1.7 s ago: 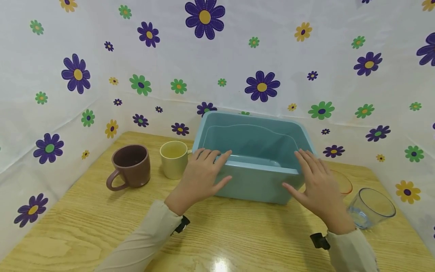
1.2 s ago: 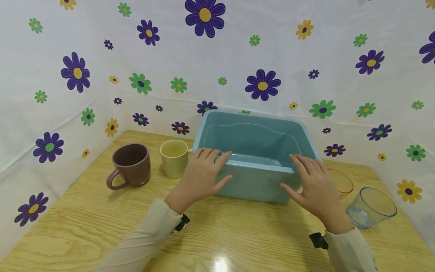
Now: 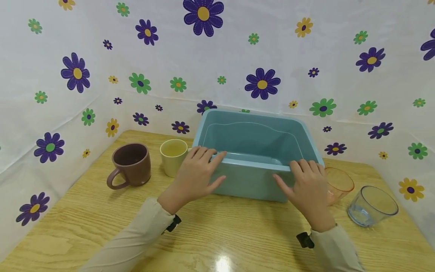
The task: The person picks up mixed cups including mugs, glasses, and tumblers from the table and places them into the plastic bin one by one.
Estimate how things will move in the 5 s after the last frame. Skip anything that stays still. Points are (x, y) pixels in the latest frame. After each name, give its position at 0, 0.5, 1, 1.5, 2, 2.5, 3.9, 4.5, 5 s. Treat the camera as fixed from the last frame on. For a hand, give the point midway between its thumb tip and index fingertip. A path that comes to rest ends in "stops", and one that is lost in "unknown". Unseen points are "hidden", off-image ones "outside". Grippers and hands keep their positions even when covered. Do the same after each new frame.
light blue plastic bin: (255, 153) (255, 154) (256, 158) (257, 161) stops
left hand: (218, 163) (218, 166) (218, 171) (217, 174) (217, 173) (217, 173) (203, 161) (179, 154) (154, 149)
right hand: (273, 169) (272, 173) (274, 178) (275, 183) (275, 185) (277, 178) stops

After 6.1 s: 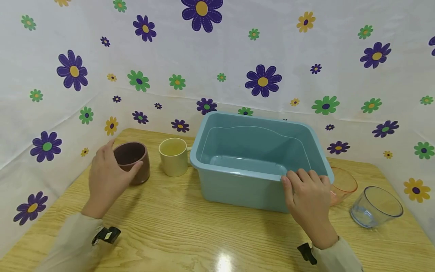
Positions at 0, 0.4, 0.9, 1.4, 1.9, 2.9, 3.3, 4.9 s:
left hand: (127, 150) (126, 153) (126, 153) (126, 151) (127, 150) (121, 150) (121, 151) (114, 158)

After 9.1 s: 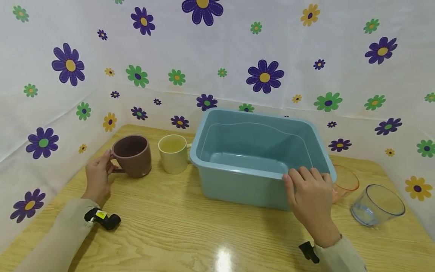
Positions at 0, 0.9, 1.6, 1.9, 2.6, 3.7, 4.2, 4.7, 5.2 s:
brown ceramic mug: (133, 156) (132, 157) (128, 157) (129, 157) (132, 157) (122, 145) (123, 124) (150, 106) (182, 98)
left hand: (113, 152) (114, 147) (108, 146) (111, 149) (107, 158) (95, 145) (86, 128) (106, 105) (136, 96)

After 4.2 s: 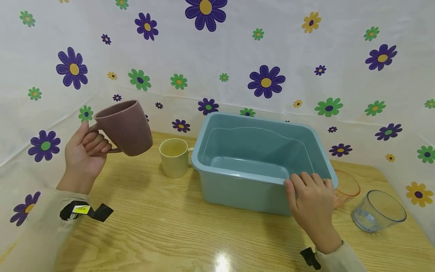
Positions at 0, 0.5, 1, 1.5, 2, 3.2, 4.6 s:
brown ceramic mug: (126, 128) (153, 110) (185, 102) (212, 99) (228, 94) (285, 93) (296, 123)
left hand: (89, 131) (110, 109) (139, 100) (167, 93) (183, 86) (243, 81) (263, 108)

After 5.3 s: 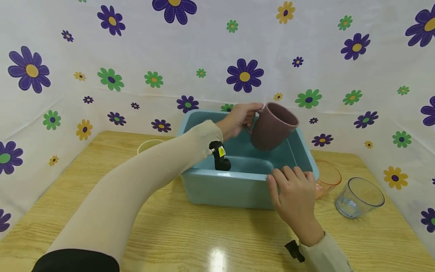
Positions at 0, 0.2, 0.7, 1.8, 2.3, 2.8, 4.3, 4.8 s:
brown ceramic mug: (273, 126) (273, 132) (268, 135) (265, 145) (263, 154) stops
left hand: (249, 113) (250, 117) (245, 119) (247, 132) (248, 139) (250, 140) (240, 143) (243, 143)

